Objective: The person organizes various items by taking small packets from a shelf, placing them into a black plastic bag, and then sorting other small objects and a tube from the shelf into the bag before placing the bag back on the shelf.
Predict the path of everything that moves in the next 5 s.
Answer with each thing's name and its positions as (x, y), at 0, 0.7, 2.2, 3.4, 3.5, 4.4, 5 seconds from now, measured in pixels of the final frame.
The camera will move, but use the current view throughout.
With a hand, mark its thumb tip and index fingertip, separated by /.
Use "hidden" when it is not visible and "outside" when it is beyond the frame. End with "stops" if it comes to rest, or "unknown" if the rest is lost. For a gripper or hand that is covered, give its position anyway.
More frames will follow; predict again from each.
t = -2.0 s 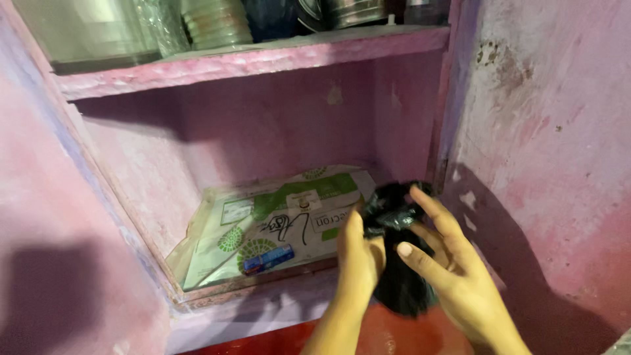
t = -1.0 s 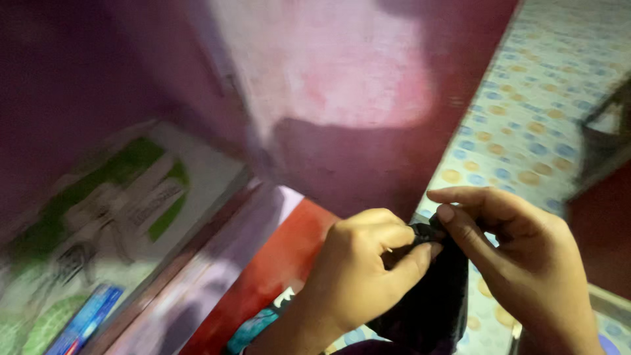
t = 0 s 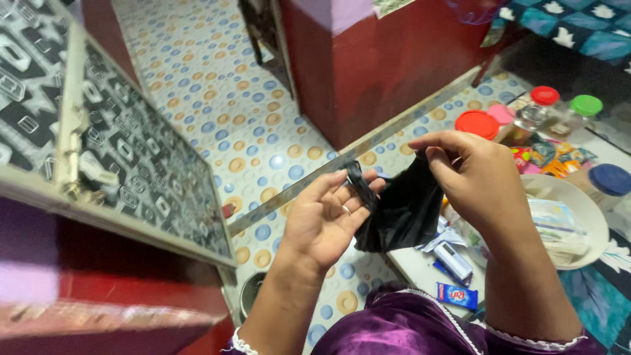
black plastic bag: (402, 209) (498, 188) (468, 186) hidden hidden hidden hidden
left hand: (340, 173)/(361, 168) (485, 162)/(482, 165) (491, 119)/(489, 119) outside outside outside outside
right hand: (432, 153)/(418, 141) (544, 188)/(537, 179) (492, 133)/(494, 124) outside outside outside outside

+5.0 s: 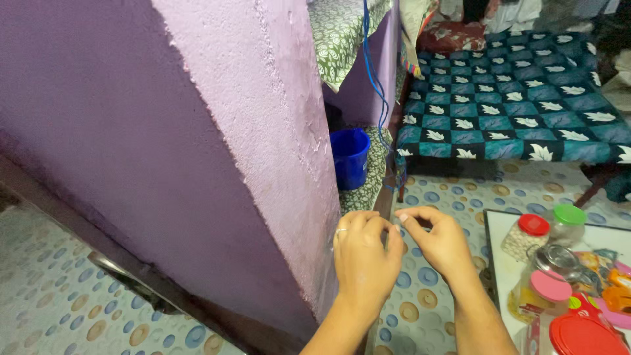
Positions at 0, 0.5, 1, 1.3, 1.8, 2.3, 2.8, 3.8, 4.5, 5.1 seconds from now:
purple patterned cloth: hidden hidden hidden (354, 160) (354, 170) hidden hidden (332, 172) (335, 164) (335, 164)
left hand: (395, 229)/(387, 230) (412, 181)/(409, 177) (353, 165)/(347, 155) (348, 175)/(343, 164) (349, 180)/(347, 173) (351, 183)/(349, 174) (340, 188)/(337, 180) (317, 144)/(323, 144) (315, 150)/(318, 148) (321, 161)/(320, 158)
right hand: (405, 217)/(403, 213) (437, 147)/(434, 144) (357, 136)/(355, 135) (365, 170)/(359, 167) (365, 162)/(355, 161) (342, 197)/(333, 200) (332, 171)/(328, 165) (321, 154)/(315, 157) (335, 154)/(328, 154) (338, 157)/(331, 153)

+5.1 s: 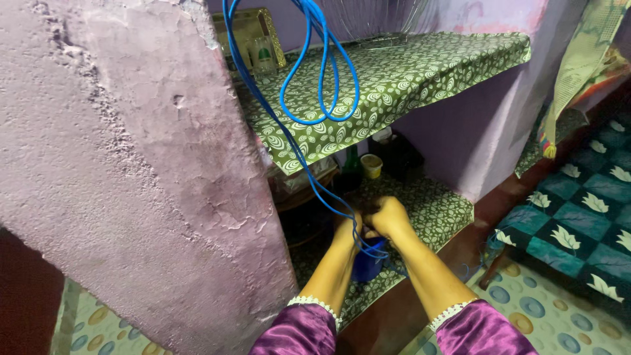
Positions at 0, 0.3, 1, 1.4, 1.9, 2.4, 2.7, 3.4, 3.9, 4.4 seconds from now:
purple patterned cloth: (368, 219) (367, 221) (368, 219) (370, 210) (399, 203) (427, 255) (421, 346) outside hidden hidden
left hand: (359, 208)/(360, 204) (357, 205)/(358, 210) (359, 210)/(359, 208) (357, 198)/(360, 193) (331, 196)/(349, 184) (327, 274)/(330, 259) (307, 332)/(318, 310) outside unknown
right hand: (363, 216)/(361, 208) (363, 218)/(365, 212) (368, 214)/(370, 209) (365, 214)/(368, 198) (404, 202)/(405, 193) (416, 254)/(448, 238) (411, 346)/(446, 350) outside unknown

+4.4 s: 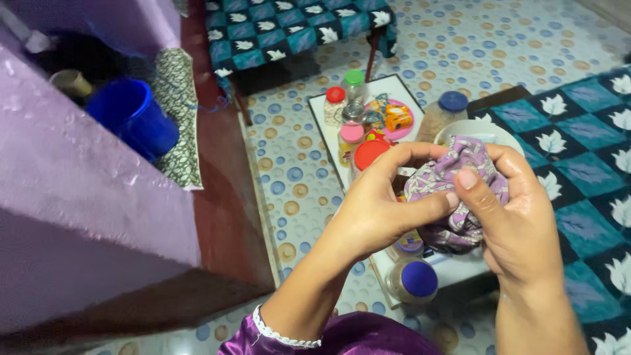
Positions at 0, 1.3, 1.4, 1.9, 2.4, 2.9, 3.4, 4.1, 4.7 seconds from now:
purple patterned cloth: (456, 195) outside outside outside hidden hidden hidden hidden hidden
left hand: (449, 204)/(443, 158) outside outside outside unknown
right hand: (466, 177)/(462, 156) outside outside unknown

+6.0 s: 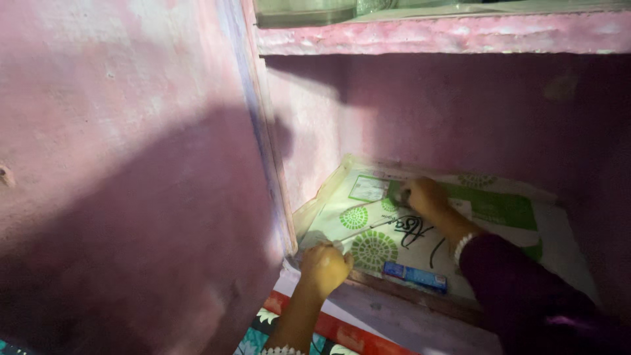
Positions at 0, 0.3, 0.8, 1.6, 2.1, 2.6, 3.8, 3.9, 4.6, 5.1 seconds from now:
purple patterned cloth: (400, 196) (341, 236) (341, 214) (324, 208) (316, 216) (331, 187) (410, 231) (379, 234) (427, 264) (377, 266)
blue toothpaste box: (415, 276) (415, 276) (415, 276) (415, 276) (415, 276) (415, 276) (415, 276) (415, 276) (489, 296) (543, 310)
left hand: (349, 253)/(336, 257) (348, 254)/(334, 266) (346, 254)/(335, 268) (342, 251)/(333, 259) (327, 245)/(324, 242) (327, 242)/(324, 243) (326, 241)/(323, 242) (327, 241)/(323, 241) (333, 236)/(325, 232) (334, 227)/(322, 223)
right hand: (406, 199)/(401, 193) (352, 256)/(346, 251) (356, 227)/(349, 224) (334, 209)/(324, 203) (324, 221)/(317, 219) (337, 198)/(330, 196) (421, 231)/(405, 227) (388, 235)/(366, 232) (423, 267)/(408, 263) (384, 281)/(367, 272)

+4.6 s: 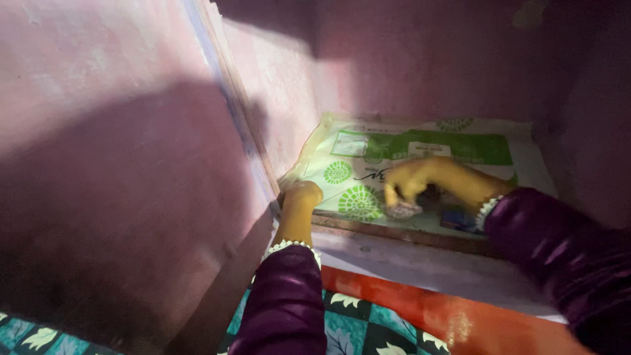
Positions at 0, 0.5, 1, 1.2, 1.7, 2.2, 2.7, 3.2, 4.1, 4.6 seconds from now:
purple patterned cloth: (406, 205) (361, 214) (349, 201) (318, 204) (432, 220) (331, 203) (380, 157) (357, 161) (362, 140) (352, 152)
blue toothpaste box: (461, 221) (508, 225) stops
left hand: (317, 193)/(308, 192) (316, 185)/(304, 183) (322, 172)/(306, 171) (322, 168)/(303, 170) (324, 174)/(307, 193) (321, 184)/(308, 191) (316, 191)/(310, 194) (310, 190)/(310, 190) (315, 183)/(312, 179) (321, 173)/(318, 171)
right hand: (403, 208)/(389, 207) (369, 227)/(352, 222) (349, 198)/(338, 192) (328, 219)/(315, 212) (421, 206)/(411, 206) (344, 213)/(337, 206) (377, 166)/(378, 161) (364, 170)/(367, 165) (364, 148)/(361, 146) (350, 160)/(357, 154)

